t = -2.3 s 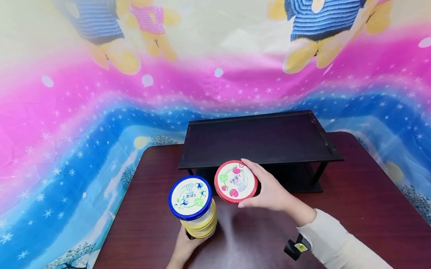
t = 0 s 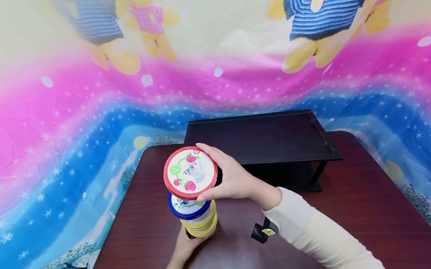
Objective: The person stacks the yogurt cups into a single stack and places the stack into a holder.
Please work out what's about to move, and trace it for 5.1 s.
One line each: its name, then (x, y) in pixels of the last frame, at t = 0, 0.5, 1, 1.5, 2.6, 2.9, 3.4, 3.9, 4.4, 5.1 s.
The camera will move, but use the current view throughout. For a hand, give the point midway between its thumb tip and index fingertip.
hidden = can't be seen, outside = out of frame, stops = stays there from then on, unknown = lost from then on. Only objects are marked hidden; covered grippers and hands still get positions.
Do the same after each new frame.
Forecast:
red-lidded strawberry yogurt cup: (191, 174) (186, 179) (183, 183) stops
right hand: (199, 169) (192, 173) (189, 175) (187, 175) (214, 170) (231, 169) (261, 164) (293, 161) (320, 159) (346, 156)

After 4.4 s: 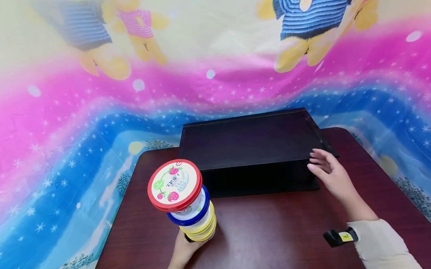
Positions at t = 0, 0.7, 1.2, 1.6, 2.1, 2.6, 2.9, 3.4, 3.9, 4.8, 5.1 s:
red-lidded strawberry yogurt cup: (176, 189) (178, 189) (181, 190) (182, 190) (183, 188) (188, 189) (189, 187) (195, 187) (194, 181) (206, 160) (207, 151)
stack of blue- and yellow-lidded yogurt cups: (195, 223) (195, 224) (197, 224) (197, 224) (199, 223) (205, 224) (207, 223) (211, 223) (212, 219) (221, 204) (222, 196)
left hand: (204, 231) (204, 230) (204, 230) (206, 231) (209, 231) (213, 231) (215, 231) (218, 231) (220, 229) (227, 217) (228, 211)
right hand: (315, 158) (341, 154) (334, 155) (333, 154) (333, 155) (334, 156) (334, 155) (332, 152) stops

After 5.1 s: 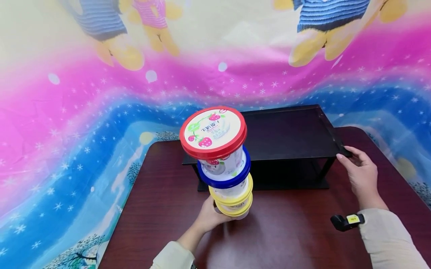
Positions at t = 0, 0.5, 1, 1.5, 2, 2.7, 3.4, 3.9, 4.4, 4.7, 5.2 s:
red-lidded strawberry yogurt cup: (216, 145) (224, 132) (228, 111) (229, 92) (237, 74) (239, 56) (250, 44) (253, 39) (249, 37) (251, 39) (247, 38)
stack of blue- and yellow-lidded yogurt cups: (229, 190) (235, 181) (237, 168) (239, 155) (242, 144) (244, 132) (249, 118) (250, 111) (247, 106) (247, 104) (246, 103)
left hand: (235, 205) (238, 196) (240, 187) (240, 176) (242, 167) (245, 158) (248, 146) (249, 139) (248, 133) (246, 131) (246, 129)

